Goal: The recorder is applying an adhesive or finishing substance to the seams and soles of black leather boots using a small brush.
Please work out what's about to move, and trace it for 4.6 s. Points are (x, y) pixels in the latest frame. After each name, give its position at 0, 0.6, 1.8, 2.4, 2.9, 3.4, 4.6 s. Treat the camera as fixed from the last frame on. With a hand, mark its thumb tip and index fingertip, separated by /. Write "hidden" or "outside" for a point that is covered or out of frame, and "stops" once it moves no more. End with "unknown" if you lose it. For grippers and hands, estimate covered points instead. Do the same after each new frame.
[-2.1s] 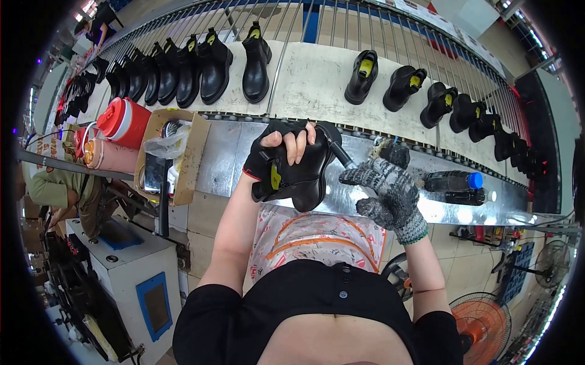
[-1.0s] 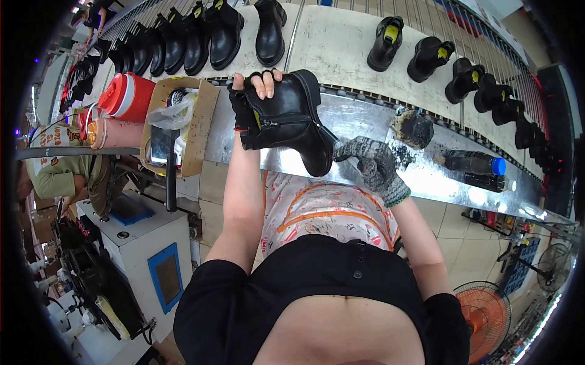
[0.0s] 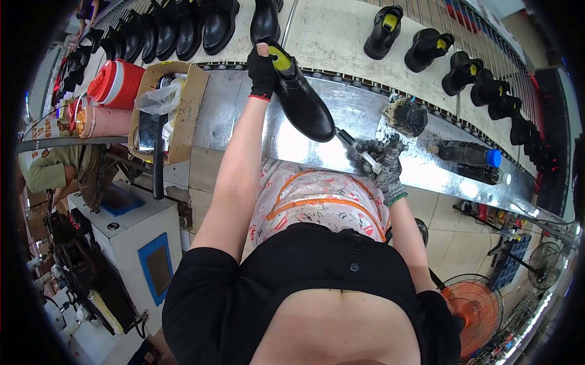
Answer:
black leather ankle boot: (298, 96) (301, 103) (330, 139) (340, 141) (346, 136) (347, 132) (345, 13)
small applicator brush: (359, 151) (374, 148) (372, 157) (374, 174) (388, 191) (394, 193) (394, 147)
left hand: (253, 42)/(274, 48) (273, 60)/(252, 57) (304, 159)/(283, 128) (322, 171)/(316, 142) (332, 158)/(329, 140) (330, 143)/(335, 135) (339, 10)/outside
right hand: (396, 137)/(359, 144) (416, 139)/(377, 143) (385, 156)/(369, 157) (379, 181)/(372, 171) (393, 203)/(387, 197) (393, 214)/(393, 204) (389, 155)/(390, 148)

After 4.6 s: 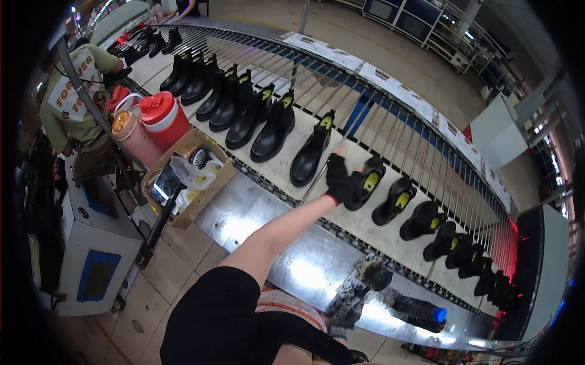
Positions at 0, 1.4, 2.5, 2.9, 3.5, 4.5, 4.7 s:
black leather ankle boot: (311, 153) (286, 247) (299, 264) (300, 265) (300, 264) (285, 231) (286, 230)
small applicator brush: (358, 292) (369, 292) (360, 280) (346, 274) (341, 269) (314, 268) (315, 275)
left hand: (361, 168)/(345, 146) (309, 202)/(319, 206) (295, 220)/(290, 247) (296, 223)/(291, 249) (295, 220)/(290, 246) (260, 169)/(267, 199) (260, 165)/(270, 195)
right hand: (352, 298)/(355, 292) (355, 299)/(372, 292) (359, 299)/(359, 287) (335, 302)/(339, 282) (331, 296)/(335, 279) (314, 281)/(309, 275) (319, 285)/(313, 281)

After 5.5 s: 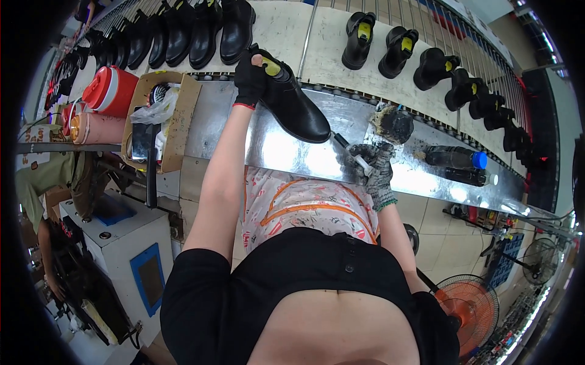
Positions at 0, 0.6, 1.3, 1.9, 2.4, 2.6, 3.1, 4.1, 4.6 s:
black leather ankle boot: (291, 100) (290, 112) (314, 139) (321, 141) (327, 137) (329, 134) (330, 124) (311, 29) (330, 35)
black leather ankle boot: (236, 29) (236, 29) (236, 29) (236, 29) (236, 29) (236, 29) (236, 29) (236, 29) (249, 30)
small applicator brush: (355, 154) (364, 149) (363, 156) (362, 176) (380, 190) (383, 189) (380, 189) (379, 158) (388, 159)
left hand: (258, 53)/(259, 57) (268, 87)/(237, 78) (296, 158)/(266, 121) (311, 174)/(307, 141) (322, 159)/(319, 141) (321, 151)/(321, 140) (313, 134)/(322, 130) (316, 27)/(300, 19) (271, 24)/(240, 18)
right hand: (390, 142)/(353, 147) (399, 140)/(365, 144) (377, 151)/(359, 155) (370, 183)/(361, 176) (386, 205)/(376, 199) (388, 210)/(378, 201) (385, 206)/(379, 199) (371, 161)/(372, 158) (372, 169)/(376, 162)

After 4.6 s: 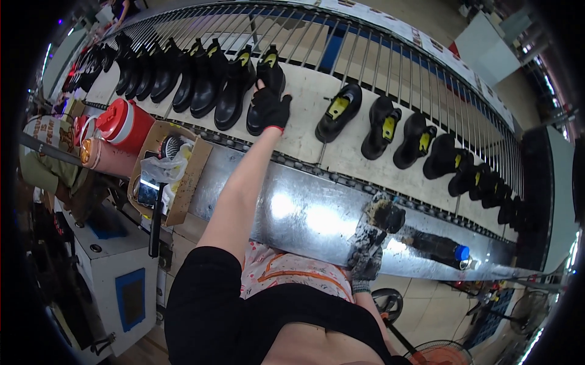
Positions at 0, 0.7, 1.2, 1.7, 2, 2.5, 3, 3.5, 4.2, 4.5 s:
black leather ankle boot: (266, 89) (270, 123) (274, 202) (279, 207) (282, 220) (291, 226) (299, 235) (297, 237) (281, 211) (273, 197)
small applicator brush: (378, 241) (379, 233) (378, 236) (381, 241) (387, 249) (387, 252) (354, 238) (349, 237) (329, 224) (316, 221)
left hand: (288, 95)/(259, 82) (282, 124)/(256, 114) (282, 211)/(263, 192) (288, 139)/(301, 161) (259, 164)/(290, 184) (228, 215)/(277, 216) (240, 234)/(285, 228) (236, 235)/(286, 231) (214, 186)/(265, 199) (201, 164)/(247, 179)
right hand: (362, 249)/(367, 242) (367, 240)/(374, 234) (366, 242)/(377, 233) (374, 242)/(380, 232) (379, 256)/(394, 241) (386, 258)/(387, 254) (349, 269)/(350, 249) (343, 271)/(345, 245) (327, 254)/(323, 239) (320, 243)/(313, 235)

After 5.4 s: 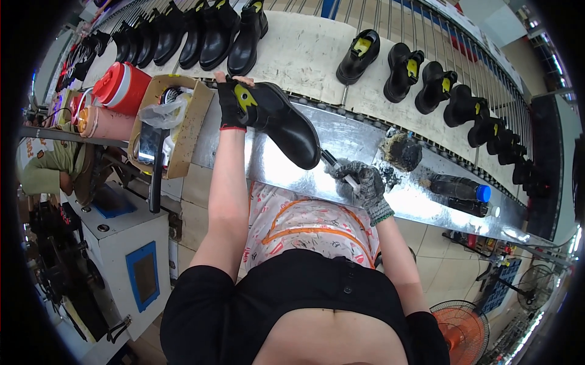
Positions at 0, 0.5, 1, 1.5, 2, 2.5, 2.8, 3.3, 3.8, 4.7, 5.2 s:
black leather ankle boot: (282, 121) (288, 120) (298, 134) (310, 155) (315, 159) (315, 162) (318, 159) (323, 155) (320, 143) (330, 50) (322, 52)
small applicator brush: (341, 171) (355, 173) (366, 167) (363, 170) (350, 179) (359, 194) (363, 205) (373, 213) (417, 181) (391, 181) (394, 172)
left hand: (211, 74)/(243, 85) (256, 78)/(244, 69) (283, 116)/(247, 104) (302, 170)/(271, 151) (298, 195)/(279, 162) (302, 201)/(296, 175) (314, 200)/(306, 178) (314, 182)/(314, 163) (306, 162)/(311, 145) (348, 51)/(320, 28) unknown
right hand: (350, 168)/(337, 174) (389, 163)/(355, 167) (390, 159)/(363, 164) (373, 165)/(358, 167) (355, 184)/(345, 180) (377, 183)/(355, 188) (371, 209)/(361, 211) (379, 240)/(369, 226) (413, 194)/(421, 173) (386, 183)/(384, 183) (393, 179)/(381, 178)

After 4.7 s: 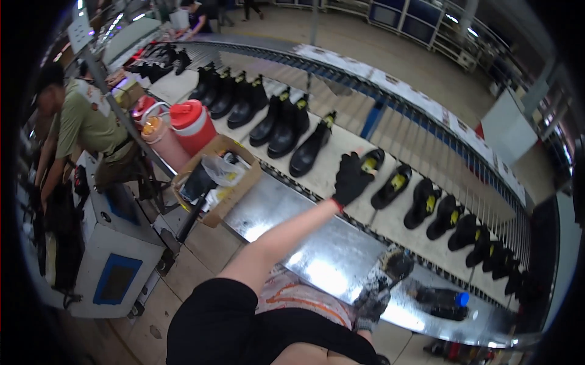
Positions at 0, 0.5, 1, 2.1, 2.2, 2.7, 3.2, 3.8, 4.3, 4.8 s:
small applicator brush: (384, 287) (389, 280) (391, 283) (393, 283) (393, 280) (394, 287) (392, 284) (393, 285) (368, 256) (361, 237)
right hand: (380, 288)/(378, 288) (386, 286)/(376, 284) (378, 286)/(382, 283) (380, 283)/(385, 283) (380, 283)/(385, 281) (383, 286)/(385, 285) (389, 283)/(382, 286) (382, 285)/(377, 289) (350, 258)/(354, 256) (347, 236)/(359, 235)

